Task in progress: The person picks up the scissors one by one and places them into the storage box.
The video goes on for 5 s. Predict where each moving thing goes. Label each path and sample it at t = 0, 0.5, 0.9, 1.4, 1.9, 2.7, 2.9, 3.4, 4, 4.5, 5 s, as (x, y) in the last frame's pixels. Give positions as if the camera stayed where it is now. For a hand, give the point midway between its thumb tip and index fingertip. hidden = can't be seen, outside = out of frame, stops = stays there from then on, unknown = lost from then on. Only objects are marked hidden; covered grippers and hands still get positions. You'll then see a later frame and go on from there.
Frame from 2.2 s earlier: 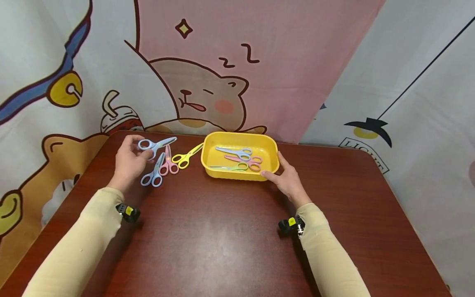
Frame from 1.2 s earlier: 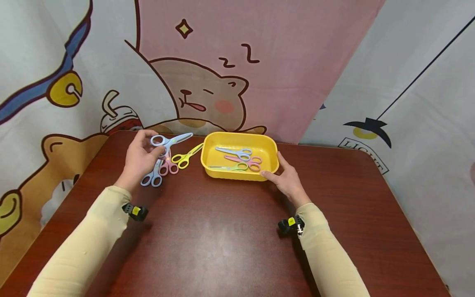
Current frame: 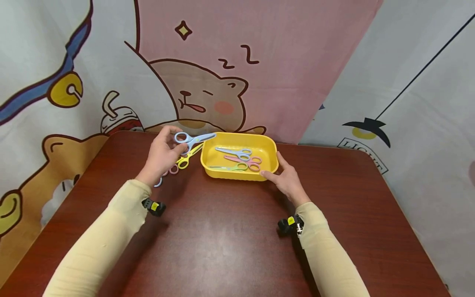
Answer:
light blue scissors: (193, 140) (204, 140) (211, 139) (220, 138) (229, 137) (238, 137) (241, 139) (243, 141) (243, 144) (242, 149) (242, 150)
left hand: (189, 140) (200, 139) (207, 136) (217, 134) (226, 132) (237, 134) (239, 135) (242, 136) (243, 139) (242, 144) (240, 145)

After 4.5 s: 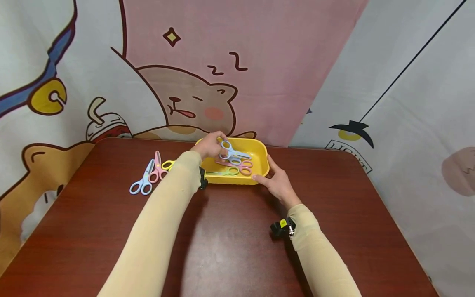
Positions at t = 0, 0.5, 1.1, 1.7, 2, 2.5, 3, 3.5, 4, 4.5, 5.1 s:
left hand: (233, 148) (231, 149) (227, 147) (227, 146) (226, 145) (220, 146) (205, 144) (187, 146) (171, 154) (158, 161) (151, 171)

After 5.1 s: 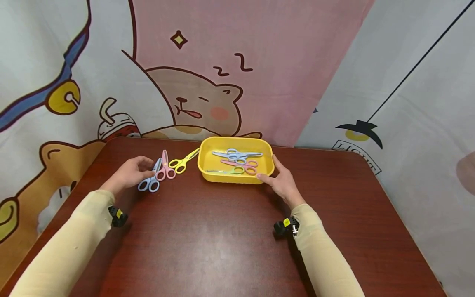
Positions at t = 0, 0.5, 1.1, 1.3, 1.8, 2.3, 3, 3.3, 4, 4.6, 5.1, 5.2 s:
light blue scissors: (153, 176) (153, 176) (154, 175) (154, 175) (154, 175) (154, 174) (155, 173) (157, 173) (159, 173) (166, 167) (173, 164) (175, 163)
left hand: (158, 169) (156, 175) (158, 180) (158, 182) (158, 185) (157, 185) (158, 184) (159, 184) (159, 179) (164, 172) (171, 168) (172, 168)

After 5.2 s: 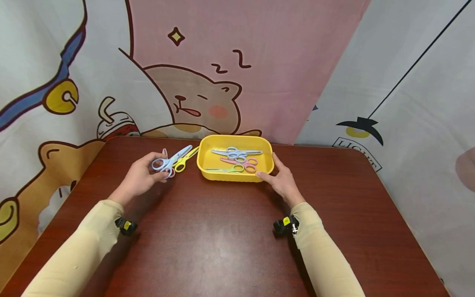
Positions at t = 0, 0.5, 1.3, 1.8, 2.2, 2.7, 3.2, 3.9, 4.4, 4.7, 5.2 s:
light blue scissors: (171, 162) (176, 159) (185, 154) (192, 151) (199, 147) (209, 144) (220, 143) (230, 142) (235, 144) (236, 146) (235, 151)
left hand: (171, 167) (176, 164) (186, 159) (193, 155) (201, 152) (210, 147) (222, 145) (231, 144) (235, 146) (236, 147) (233, 152)

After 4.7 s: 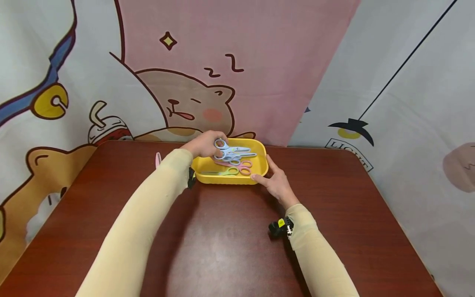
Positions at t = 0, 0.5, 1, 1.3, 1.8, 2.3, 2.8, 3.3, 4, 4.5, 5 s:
light blue scissors: (230, 149) (229, 154) (225, 158) (224, 160) (224, 166) stops
left hand: (229, 150) (227, 155) (222, 159) (220, 157) (218, 153) (214, 151) (209, 152) (199, 152) (184, 155) (174, 159) (168, 162)

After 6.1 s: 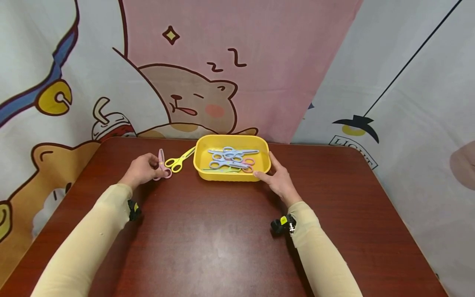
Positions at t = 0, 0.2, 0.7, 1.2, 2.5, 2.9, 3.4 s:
pink scissors: (162, 164) (162, 164) (162, 164) (161, 163) (168, 162) (170, 161) (173, 158)

